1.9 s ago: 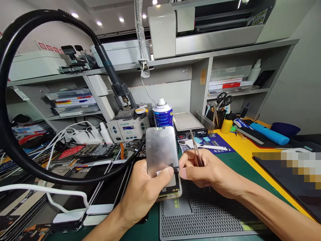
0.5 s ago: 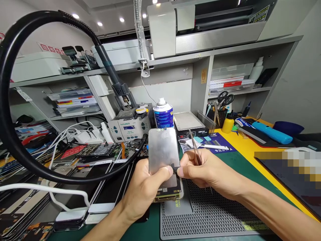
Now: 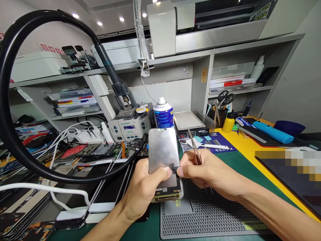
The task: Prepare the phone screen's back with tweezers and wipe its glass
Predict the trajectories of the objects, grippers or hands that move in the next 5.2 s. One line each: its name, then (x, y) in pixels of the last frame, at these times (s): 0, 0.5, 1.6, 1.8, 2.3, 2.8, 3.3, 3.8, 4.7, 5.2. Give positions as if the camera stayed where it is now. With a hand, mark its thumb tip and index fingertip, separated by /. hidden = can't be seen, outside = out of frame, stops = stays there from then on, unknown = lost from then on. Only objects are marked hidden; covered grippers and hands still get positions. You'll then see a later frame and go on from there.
metal tweezers: (199, 160) (199, 160) (199, 160) (199, 160) (199, 160) (200, 160) (199, 160) (199, 161) (202, 156) (204, 152)
left hand: (170, 168)/(167, 177) (171, 167)/(169, 177) (172, 167)/(170, 177) (172, 167)/(171, 177) (172, 167)/(169, 177) (175, 168)/(173, 176) (172, 168)/(169, 176) (167, 164)/(171, 170) (166, 161)/(172, 170) (167, 164)/(169, 178)
right hand: (176, 172)/(190, 173) (177, 172)/(190, 173) (177, 173)/(192, 173) (177, 170)/(192, 173) (177, 172)/(193, 173) (184, 174)/(190, 174) (180, 168)/(190, 171) (180, 162)/(189, 167) (185, 162)/(176, 156) (187, 162)/(181, 162)

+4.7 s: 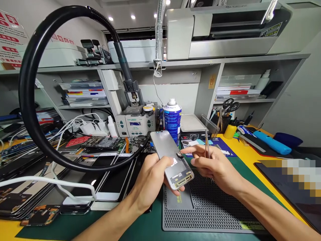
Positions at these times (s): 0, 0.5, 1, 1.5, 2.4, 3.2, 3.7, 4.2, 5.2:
phone screen with silver metal back: (172, 159) (172, 159) (172, 157) (171, 156) (173, 160) (171, 158) (166, 153) stops
metal tweezers: (208, 157) (211, 153) (216, 152) (213, 151) (204, 160) (206, 161) (210, 158) (202, 160) (201, 161)
left hand: (175, 158)/(179, 167) (175, 160)/(177, 173) (174, 161)/(169, 178) (175, 160)/(169, 177) (184, 166)/(180, 181) (185, 162)/(182, 168) (181, 159)/(184, 161) (181, 157)/(180, 165) (185, 161)/(183, 172)
right hand: (191, 161)/(182, 154) (194, 161)/(187, 160) (196, 161)/(191, 165) (192, 160)/(188, 157) (187, 161)/(200, 165) (186, 170)/(195, 174) (194, 146)/(187, 161) (183, 167)/(186, 170) (182, 168)/(190, 172)

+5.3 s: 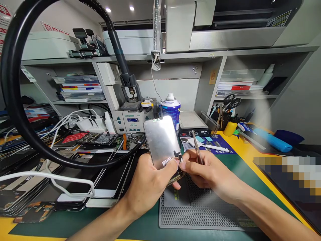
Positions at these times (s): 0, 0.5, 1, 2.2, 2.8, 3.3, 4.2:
right hand: (180, 165)/(188, 170) (179, 162)/(187, 170) (179, 163)/(188, 169) (178, 164)/(186, 172) (178, 166)/(186, 171) (183, 161)/(181, 167) (180, 158)/(187, 170)

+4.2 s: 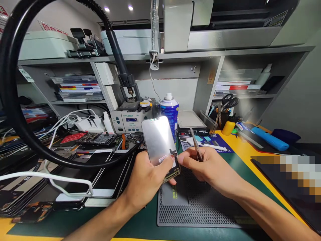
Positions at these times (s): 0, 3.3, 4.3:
phone screen with silver metal back: (160, 150) (155, 142) (140, 143)
metal tweezers: (199, 155) hidden (188, 151)
left hand: (176, 155)/(175, 166) (164, 146)/(165, 143) (129, 130)/(153, 134)

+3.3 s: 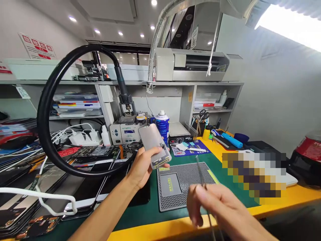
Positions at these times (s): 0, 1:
phone screen with silver metal back: (155, 146) (145, 148)
left hand: (162, 148)/(162, 147) (137, 138)/(154, 140)

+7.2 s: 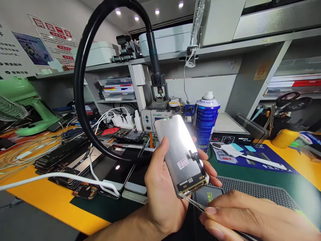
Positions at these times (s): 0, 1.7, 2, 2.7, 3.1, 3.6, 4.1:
phone screen with silver metal back: (181, 155) (181, 155) (180, 155) (192, 162) (232, 216) (225, 214) (225, 217)
left hand: (165, 137)/(200, 143) (165, 138)/(200, 143) (166, 137)/(201, 143) (186, 144)/(214, 160) (232, 207)/(235, 207) (227, 204)/(219, 199) (213, 181)/(216, 186)

